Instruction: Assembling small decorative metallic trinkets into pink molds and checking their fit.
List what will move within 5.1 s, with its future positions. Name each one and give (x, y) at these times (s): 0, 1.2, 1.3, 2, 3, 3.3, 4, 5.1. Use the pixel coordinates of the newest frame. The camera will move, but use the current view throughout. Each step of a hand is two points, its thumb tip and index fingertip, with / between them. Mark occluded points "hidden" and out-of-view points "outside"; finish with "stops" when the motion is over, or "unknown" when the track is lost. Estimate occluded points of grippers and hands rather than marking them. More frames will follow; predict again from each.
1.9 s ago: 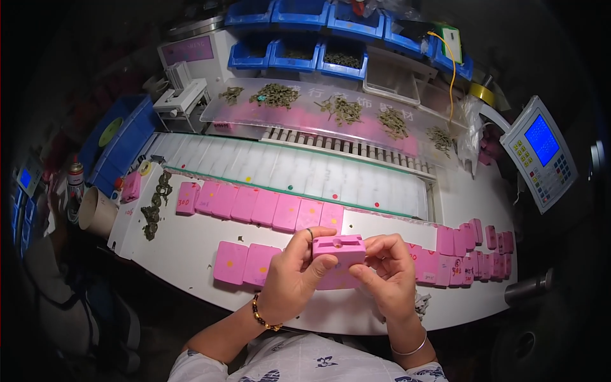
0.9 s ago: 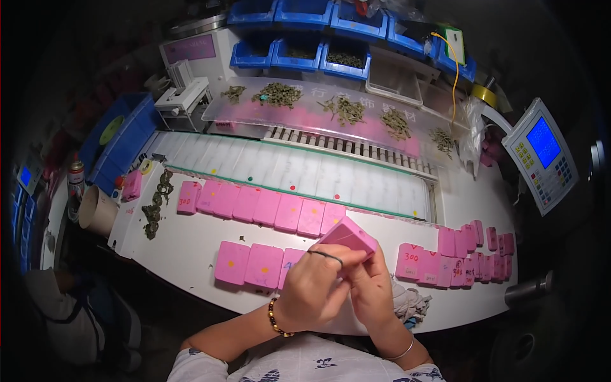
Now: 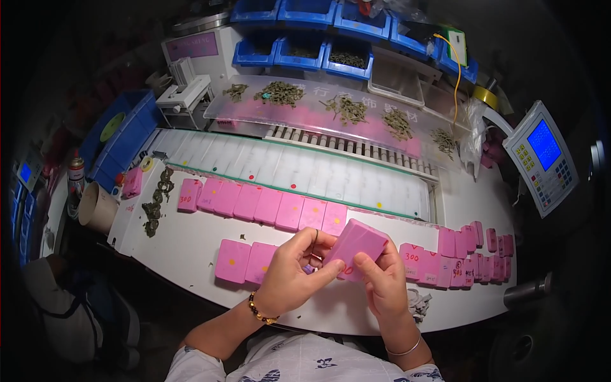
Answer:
pink mold with red marking: (356, 250) (352, 256) (352, 253) (330, 237) (223, 145) stops
pink mold half with blue writing: (307, 270) (307, 270) (307, 270) hidden (311, 266) (346, 248) (353, 265) (365, 273)
pink mold half with green cavity: hidden hidden hidden hidden (317, 271) (354, 252) (365, 261) (375, 268)
black rubber band: (315, 239) (353, 257) (353, 255) (334, 221) hidden hidden hidden hidden
black rubber band: hidden (301, 272) (301, 272) hidden (311, 271) (348, 252) (376, 264) (302, 234)
left hand: (340, 265)/(338, 243) (314, 257)/(311, 231) (299, 244)/(300, 223) (329, 256)/(320, 242) (298, 284)/(298, 245) (270, 260)/(277, 237) (354, 282)/(353, 244) (295, 234)/(332, 225)
right hand: (360, 254)/(360, 234) (368, 255)/(369, 234) (368, 254)/(370, 234) (343, 242)/(347, 225) (319, 288)/(330, 241) (344, 272)/(367, 224) (369, 273)/(354, 230) (398, 272)/(366, 237)

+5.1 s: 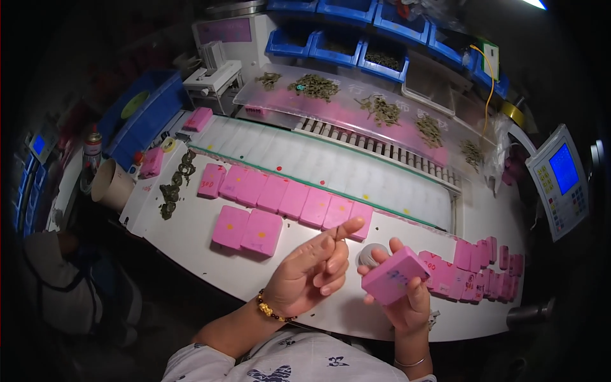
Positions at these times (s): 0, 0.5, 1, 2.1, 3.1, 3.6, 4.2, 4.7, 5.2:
pink mold half with blue writing: (395, 277) (362, 276) (326, 238) (332, 279) (339, 289) (333, 265) (289, 247) (126, 105) (233, 176)
pink mold half with green cavity: (397, 272) (367, 277) (382, 266) (349, 267) (349, 293) (315, 274) stops
black rubber band: (337, 232) (356, 248) hidden hidden hidden hidden hidden hidden hidden
small round olive trinket: hidden hidden (385, 266) (344, 275) (359, 253) (357, 266) (297, 207) hidden hidden
left hand: (324, 231)/(359, 225) (352, 299)/(366, 236) (316, 228)/(337, 229) (329, 235)/(357, 249) (343, 256)/(356, 258) (353, 279)/(351, 278) (294, 220)/(293, 218) (120, 90)/(118, 102) (219, 135)/(262, 159)
right hand: (419, 278)/(390, 241) (344, 302)/(361, 247) (408, 250)/(379, 234) (361, 270)/(353, 243) (369, 277)/(379, 274) (362, 287)/(363, 279) (363, 264)/(367, 248) (366, 272)/(369, 259) (382, 291)/(381, 250)

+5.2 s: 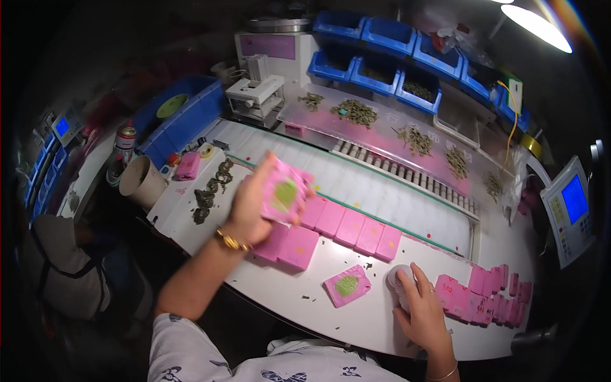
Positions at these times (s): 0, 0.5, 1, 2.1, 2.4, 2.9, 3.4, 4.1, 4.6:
pink mold half with blue writing: (284, 193) (364, 284) (327, 241) (387, 290) (399, 287) (404, 296) (395, 270) (401, 286) (404, 289)
pink mold half with green cavity: (347, 286) (347, 286) (347, 286) (384, 288) (396, 285) (400, 293) (395, 272) (398, 280) (400, 280)
black rubber band: hidden hidden hidden (345, 281) (347, 284) (367, 268) (362, 273) (369, 263) (390, 292)
bundled gray cloth pouch: (403, 285) (417, 296) (408, 299) (440, 297) stops
left hand: (269, 151)/(307, 178) (364, 240)/(376, 270) (302, 203)/(343, 221) (370, 308)/(370, 281) (382, 303)/(375, 284) (378, 302)/(383, 281) (382, 292)/(386, 278) (374, 298)/(392, 264) (374, 297)/(371, 280)
right hand: (402, 310)/(407, 272) (396, 292)/(391, 264) (368, 304)/(357, 273) (370, 306)/(373, 267) (380, 299)/(390, 262) (382, 306)/(389, 286) (375, 315)/(383, 268) (393, 297)/(397, 275) (395, 299)/(409, 275)

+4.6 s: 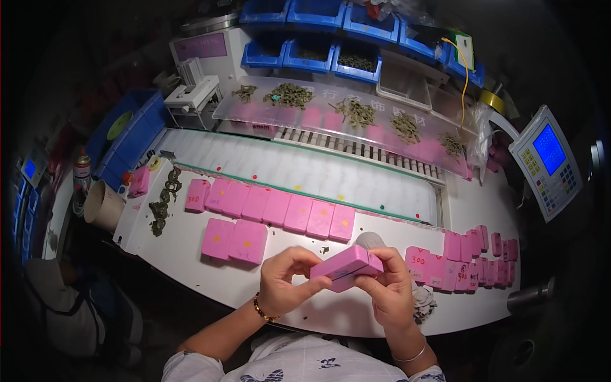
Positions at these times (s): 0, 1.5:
pink mold half with blue writing: (346, 271) (216, 139)
pink mold half with green cavity: (345, 262) (215, 141)
left hand: (331, 281)/(326, 264) (264, 232)/(267, 190)

